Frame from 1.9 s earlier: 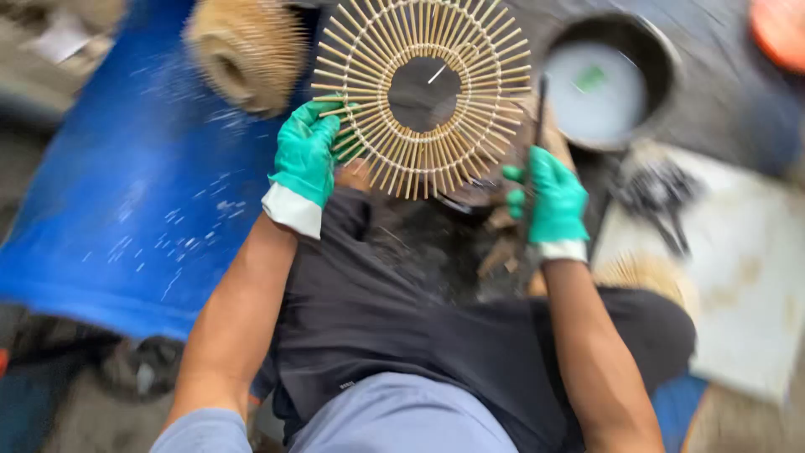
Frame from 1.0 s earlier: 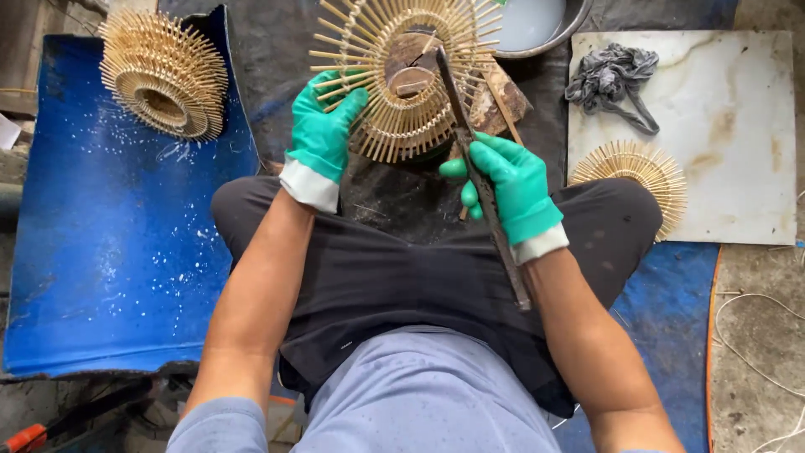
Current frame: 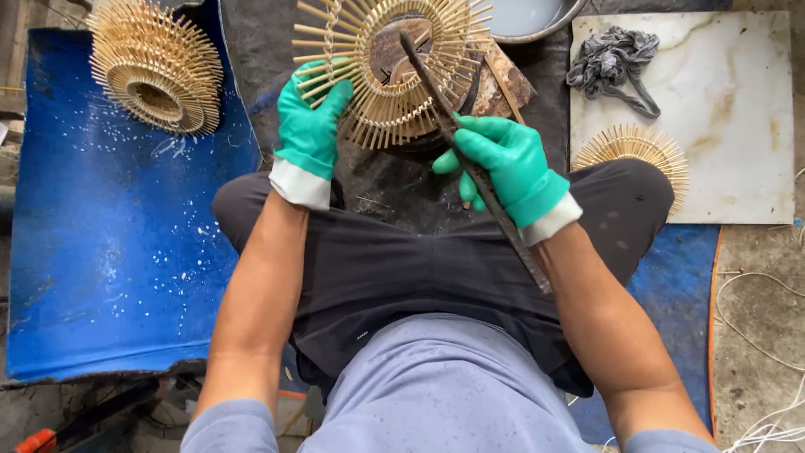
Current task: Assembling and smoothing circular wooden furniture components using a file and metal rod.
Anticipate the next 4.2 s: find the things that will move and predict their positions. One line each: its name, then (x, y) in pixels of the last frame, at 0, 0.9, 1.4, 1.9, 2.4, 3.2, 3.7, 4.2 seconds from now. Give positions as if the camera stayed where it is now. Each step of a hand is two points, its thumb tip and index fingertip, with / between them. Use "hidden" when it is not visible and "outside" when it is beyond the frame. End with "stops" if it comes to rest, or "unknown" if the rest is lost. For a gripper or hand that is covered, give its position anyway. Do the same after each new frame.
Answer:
round spoked rattan ring: (400, 50) (397, 52) (390, 54) (397, 59) (376, 45) (388, 57) (388, 60) (382, 50)
long dark metal file: (475, 166) (466, 186) (468, 169) (460, 181) (461, 167) (461, 180) (463, 187) (468, 172)
left hand: (348, 85)/(338, 63) (340, 96)/(328, 74) (341, 98)/(330, 76) (338, 95)/(329, 76) (330, 100)/(316, 78) (340, 104)/(326, 78) (330, 103)/(318, 82) (332, 105)/(307, 77)
right hand: (463, 133)/(451, 122) (446, 156)/(433, 146) (457, 134)/(442, 123) (449, 151)/(432, 141) (450, 135)/(435, 122) (441, 147)/(424, 141) (436, 158)/(423, 149) (454, 135)/(430, 132)

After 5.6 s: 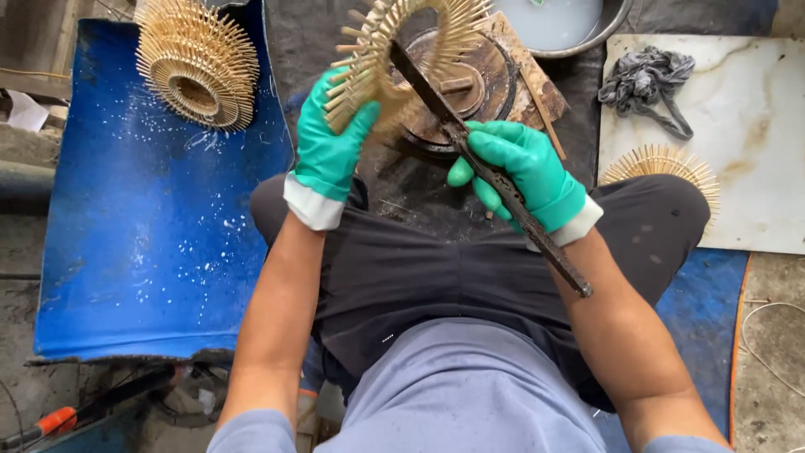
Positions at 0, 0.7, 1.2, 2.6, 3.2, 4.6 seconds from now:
round spoked rattan ring: (410, 45) (414, 50) (402, 54) (380, 52) (394, 102) (434, 142)
long dark metal file: (489, 171) (489, 178) (488, 179) (482, 183) (523, 145) (509, 144)
left hand: (374, 101)/(354, 64) (367, 108)/(351, 78) (351, 102)/(339, 82) (330, 107)/(315, 88) (377, 152)/(382, 134) (388, 156)/(365, 133)
right hand: (480, 136)/(458, 134) (475, 146)/(454, 138) (470, 149)/(458, 135) (460, 151)/(446, 142) (522, 101)/(496, 120) (485, 146)/(502, 153)

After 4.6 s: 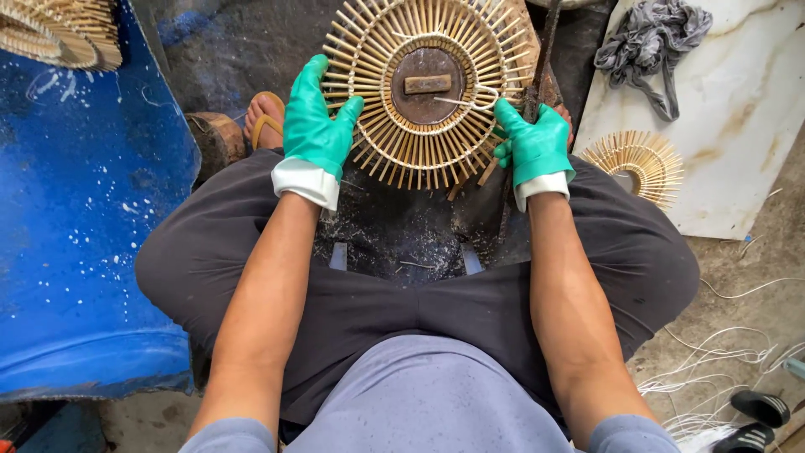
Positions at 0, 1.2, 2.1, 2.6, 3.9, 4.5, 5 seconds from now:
round spoked rattan ring: (428, 86) (432, 56) (430, 58) (425, 59) (431, 52) (431, 63) (431, 59)
long dark metal file: (533, 101) (593, 135) (516, 195) (537, 205) (523, 213) (512, 199) (531, 197)
round wooden turntable jig: (428, 86) (444, 60) stops
left hand: (358, 102)/(320, 60) (431, 92)/(417, 20) (433, 99)/(431, 22) (428, 90)/(430, 17) (442, 87)/(436, 18) (436, 98)/(435, 38) (425, 90)/(439, 41)
right hand: (500, 103)/(518, 107) (614, 119)/(587, 118) (521, 169)/(510, 149) (546, 177)/(531, 175) (535, 179)/(524, 170) (518, 168)/(510, 151) (534, 168)/(527, 150)

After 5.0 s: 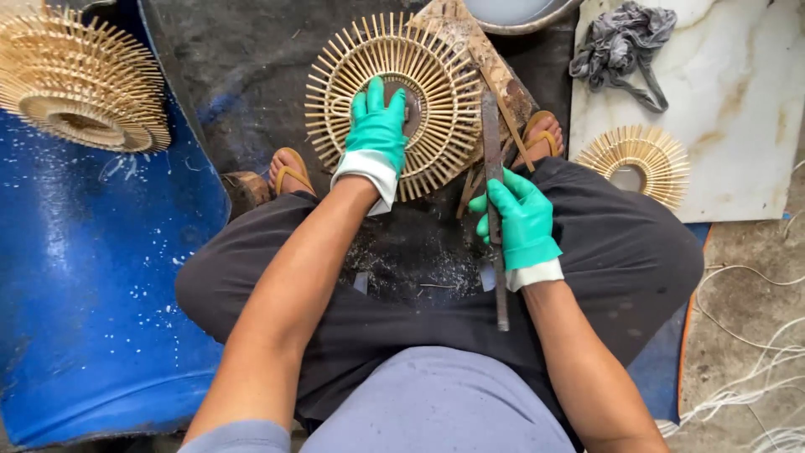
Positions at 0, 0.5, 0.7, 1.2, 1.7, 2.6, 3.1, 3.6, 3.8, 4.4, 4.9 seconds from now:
long dark metal file: (496, 209) (501, 211) (498, 215) (472, 210) (498, 198) (497, 221) (499, 220) (495, 218) (494, 216) (495, 225) (491, 226)
left hand: (394, 132)/(399, 90) (407, 136)/(388, 85) (406, 137)/(392, 85) (397, 126)/(406, 88) (402, 121)/(406, 100) (404, 121)/(402, 91) (405, 129)/(389, 69) (410, 122)/(406, 75) (409, 117)/(407, 86) (408, 109)/(402, 76) (389, 119)/(402, 80)
right hand: (491, 181)/(486, 167) (494, 188)/(491, 175) (490, 189)/(485, 177) (462, 184)/(458, 171) (490, 174)/(485, 161) (492, 197)/(489, 181) (492, 191)/(488, 177) (490, 190)/(486, 178) (489, 188)/(486, 176) (489, 193)/(484, 181) (488, 191)/(479, 181)

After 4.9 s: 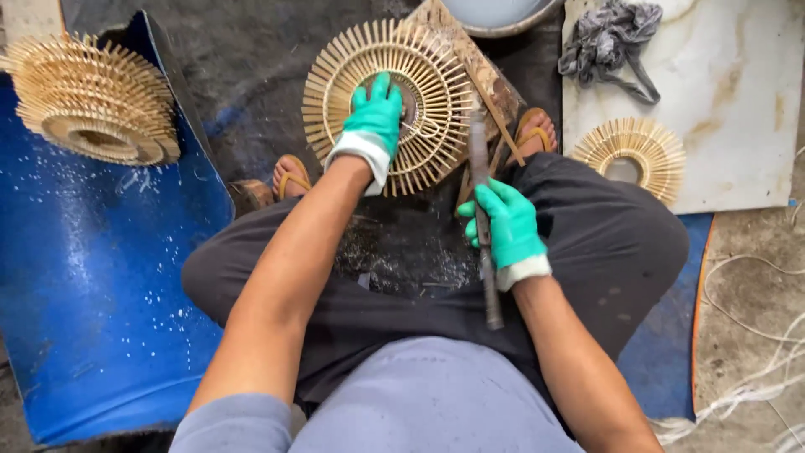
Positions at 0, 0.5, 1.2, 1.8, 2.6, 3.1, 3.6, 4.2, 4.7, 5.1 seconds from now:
long dark metal file: (484, 220) (596, 184) (521, 207) (526, 212) (526, 204) (519, 172) (488, 206) (489, 201) (484, 210) (487, 211)
left hand: (384, 122)/(395, 85) (401, 125)/(383, 70) (390, 120)/(397, 82) (395, 127)/(393, 96) (397, 130)/(384, 87) (397, 126)/(387, 81) (390, 118)/(390, 91) (397, 124)/(379, 81) (400, 102)/(392, 80) (395, 117)/(401, 89)
right hand: (479, 186)/(471, 178) (522, 169)/(510, 158) (462, 176)/(457, 156) (458, 170)/(458, 152) (467, 172)/(464, 154) (530, 150)/(518, 136) (484, 178)/(477, 158) (487, 174)/(481, 150) (481, 183)/(477, 161) (484, 183)/(480, 161)

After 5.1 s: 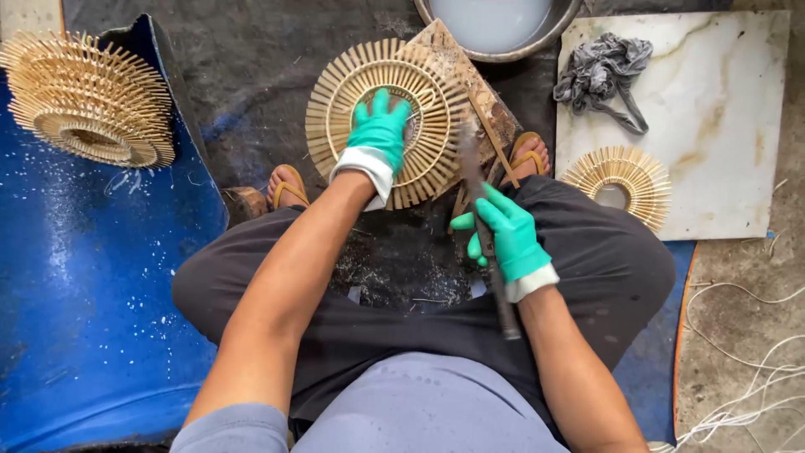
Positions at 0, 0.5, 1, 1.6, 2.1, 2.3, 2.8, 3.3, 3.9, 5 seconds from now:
long dark metal file: (488, 230) (589, 177) (528, 221) (530, 224) (565, 202) (527, 206) (530, 216) (572, 184) (493, 208) hidden
round wooden turntable jig: (394, 122) (394, 120) (395, 122) (394, 124) (390, 127) (393, 125) (393, 129) (393, 129) (390, 129) (390, 144)
left hand: (399, 134)/(406, 106) (404, 146)/(384, 101) (393, 134)/(394, 97) (389, 132)/(402, 104) (404, 156)/(390, 99) (402, 150)/(397, 97) (399, 160)/(395, 106) (407, 159)/(402, 117) (397, 156)/(394, 109) (365, 134)/(347, 117)
right hand: (486, 203)/(483, 181) (557, 183)/(554, 151) (465, 187)/(464, 172) (472, 190)/(471, 177) (509, 171)/(494, 175) (474, 181)/(470, 175) (474, 184)/(473, 170) (504, 164)/(483, 173) (487, 187)/(484, 164) (394, 103)/(420, 99)

